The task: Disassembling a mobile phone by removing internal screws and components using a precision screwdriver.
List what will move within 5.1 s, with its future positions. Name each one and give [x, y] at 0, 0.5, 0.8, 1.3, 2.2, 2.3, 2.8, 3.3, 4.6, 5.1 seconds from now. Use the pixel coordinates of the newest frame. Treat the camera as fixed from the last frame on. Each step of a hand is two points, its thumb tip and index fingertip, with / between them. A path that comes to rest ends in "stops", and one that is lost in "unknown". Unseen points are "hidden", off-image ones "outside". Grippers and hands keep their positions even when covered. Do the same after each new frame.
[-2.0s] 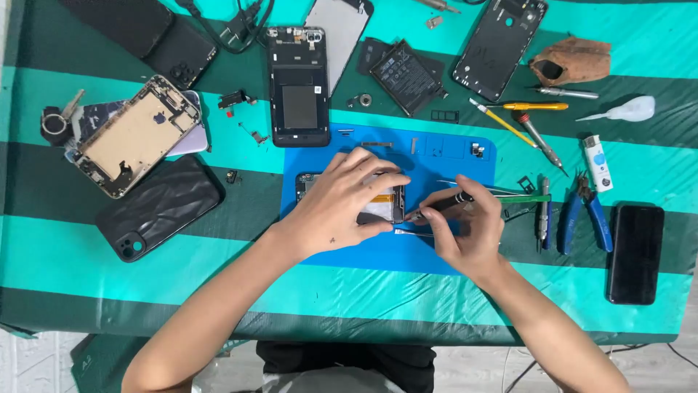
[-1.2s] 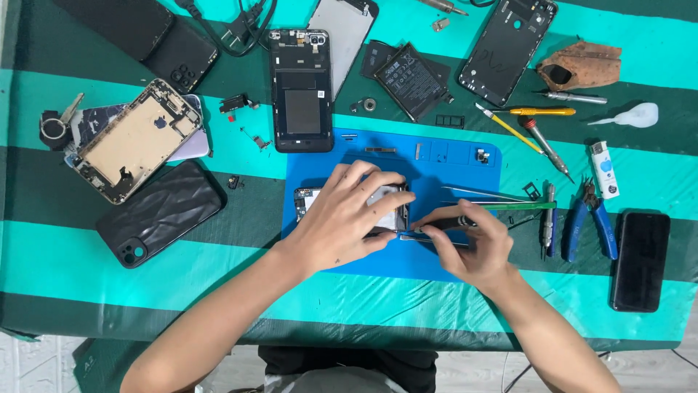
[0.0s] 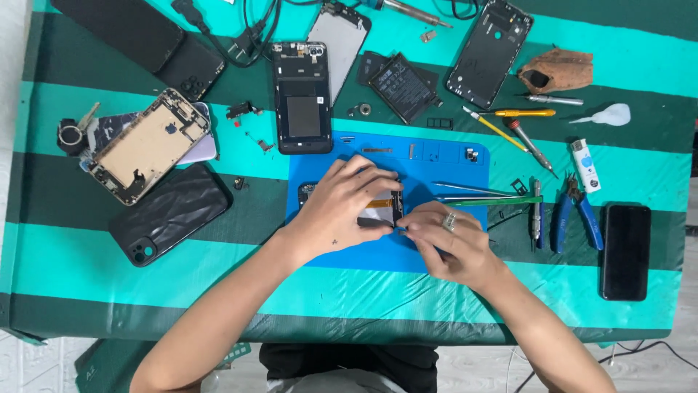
black precision screwdriver: [428, 225] [436, 225] [437, 226] [432, 223] [418, 228] [416, 228] [420, 230] [412, 245] [419, 221] [419, 224]
left hand: [389, 228]/[399, 190] [390, 229]/[398, 187] [390, 228]/[397, 186] [390, 228]/[396, 186] [389, 230]/[395, 188] [390, 230]/[396, 188] [390, 230]/[396, 187] [388, 231]/[393, 181] [391, 232]/[393, 182] [390, 232]/[393, 176]
right hand: [410, 231]/[404, 229] [408, 237]/[413, 226] [411, 229]/[411, 224] [410, 227]/[415, 218] [400, 233]/[406, 226] [406, 231]/[406, 222] [410, 229]/[415, 220] [408, 248]/[403, 262] [413, 223]/[415, 204] [407, 227]/[415, 212]

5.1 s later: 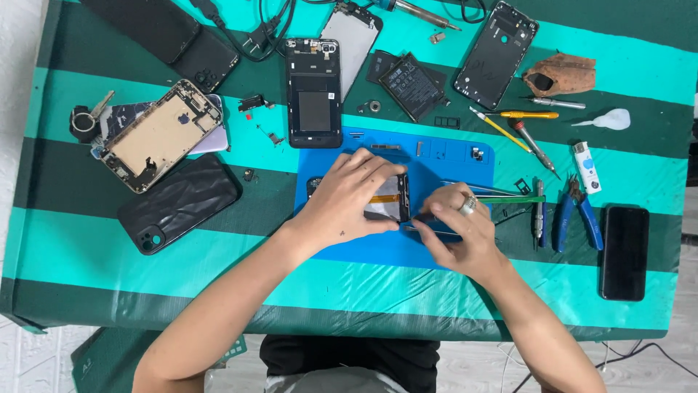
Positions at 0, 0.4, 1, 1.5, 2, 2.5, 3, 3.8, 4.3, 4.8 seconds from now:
black precision screwdriver: [428, 217] [433, 213] [438, 206] [438, 207] [436, 212] [432, 225] [433, 223] hidden hidden hidden
left hand: [398, 227]/[401, 171] [397, 227]/[401, 174] [396, 224]/[403, 174] [397, 225]/[403, 174] [398, 225]/[402, 177] [398, 226]/[402, 175] [398, 225]/[403, 175] [411, 218]/[416, 197] [404, 214]/[409, 192] [408, 216]/[405, 201]
right hand: [415, 221]/[425, 204] [419, 217]/[438, 187] [428, 215]/[461, 177] [427, 211]/[456, 179] [421, 212]/[444, 188] [415, 223]/[423, 212] [421, 223]/[427, 210] [439, 230]/[423, 199] [426, 216]/[434, 194] [419, 215]/[438, 186]

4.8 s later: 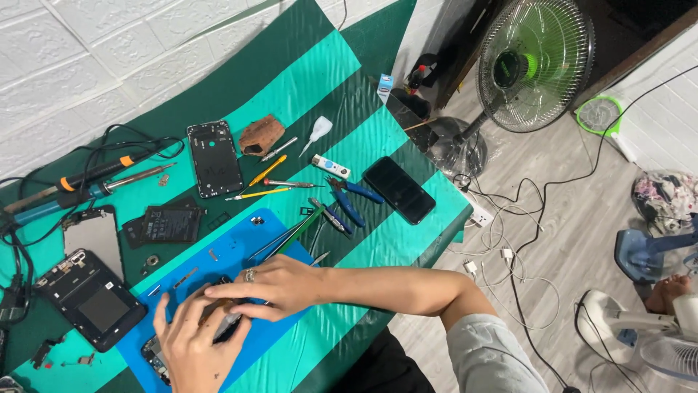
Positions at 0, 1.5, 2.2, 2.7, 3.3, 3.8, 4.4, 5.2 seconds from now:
black precision screwdriver: hidden [250, 250] [264, 223] [263, 228] [258, 233] [255, 240] [247, 264] [238, 284]
left hand: [244, 310]/[232, 303] [251, 308]/[246, 311] [238, 303]/[240, 315] [246, 302]/[238, 312] [251, 300]/[242, 307] [245, 303]/[234, 305] [237, 309]/[223, 290] [236, 313]/[220, 295]
right hand: [235, 310]/[212, 288] [239, 267]/[233, 231] [252, 234]/[252, 199] [251, 241]/[250, 204] [248, 246]/[242, 209] [254, 251]/[258, 188] [244, 287]/[231, 277] [235, 303]/[229, 294]

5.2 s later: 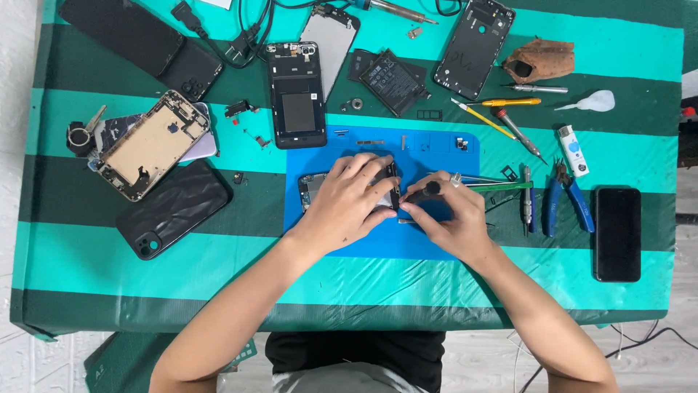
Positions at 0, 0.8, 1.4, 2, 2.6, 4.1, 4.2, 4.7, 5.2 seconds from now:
black precision screwdriver: [423, 192] [419, 196] [418, 196] [429, 204] [437, 180] [531, 140] [531, 141] [519, 145] [490, 163]
left hand: [392, 210]/[394, 185] [392, 209]/[396, 188] [384, 203]/[393, 203] [385, 204]/[392, 201] [385, 205]/[395, 198] [436, 124]/[439, 132] [429, 133]/[425, 135] [413, 141]/[408, 148] [380, 211]/[385, 163]
right hand: [405, 204]/[411, 194] [403, 204]/[408, 181] [414, 204]/[419, 171] [410, 197]/[413, 169] [426, 185]/[429, 161] [517, 136]/[524, 130] [516, 138]/[522, 131] [502, 142]/[508, 138] [469, 164]/[478, 154]

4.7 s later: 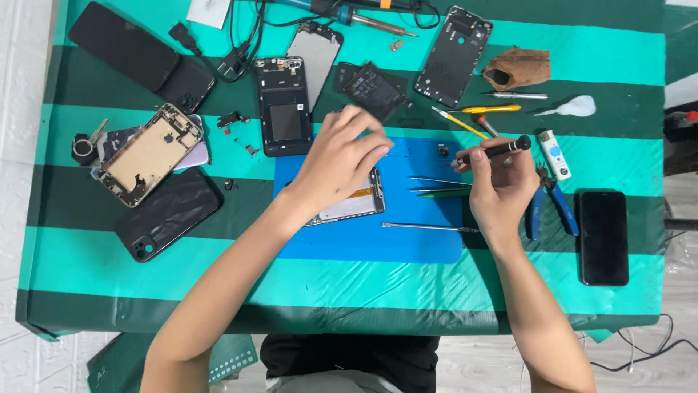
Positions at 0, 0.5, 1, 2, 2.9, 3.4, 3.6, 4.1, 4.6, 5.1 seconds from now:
black precision screwdriver: [493, 151] [466, 168] [449, 181] [399, 206] [385, 212] [388, 211] [387, 210] [384, 209] [377, 228] [391, 230]
left hand: [390, 148]/[386, 154] [364, 216]/[367, 170] [363, 217]/[369, 172] [365, 219]/[365, 176] stops
right hand: [477, 148]/[482, 144] [446, 170]/[455, 159] [431, 188]/[478, 152] [384, 213]/[398, 192] [377, 216]/[375, 208] [376, 216]/[377, 203] [384, 211]/[369, 203] [376, 213]/[376, 199] [371, 235]/[367, 245] [377, 233]/[375, 237]

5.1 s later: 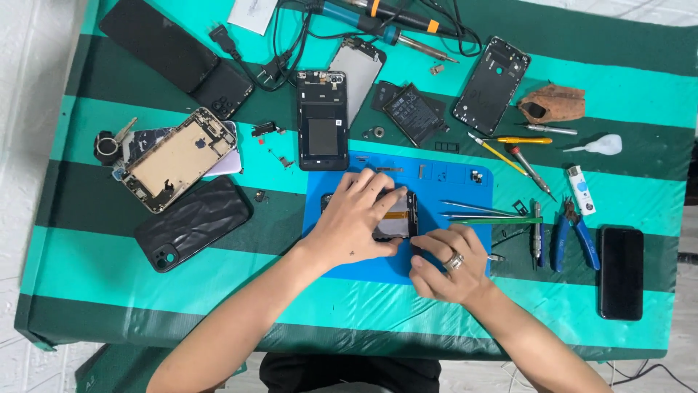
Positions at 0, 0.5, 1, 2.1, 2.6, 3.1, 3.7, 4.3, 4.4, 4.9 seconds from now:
black precision screwdriver: [428, 257] [445, 230] [433, 233] [438, 234] [439, 237] [430, 235] [446, 217] [438, 223] stops
right hand: [413, 258]/[411, 262] [422, 228]/[412, 217] [419, 235]/[435, 221] [423, 231]/[431, 226] [418, 241]/[427, 231] [425, 238]/[429, 226] [432, 224]/[475, 183] [422, 233]/[454, 195] stops

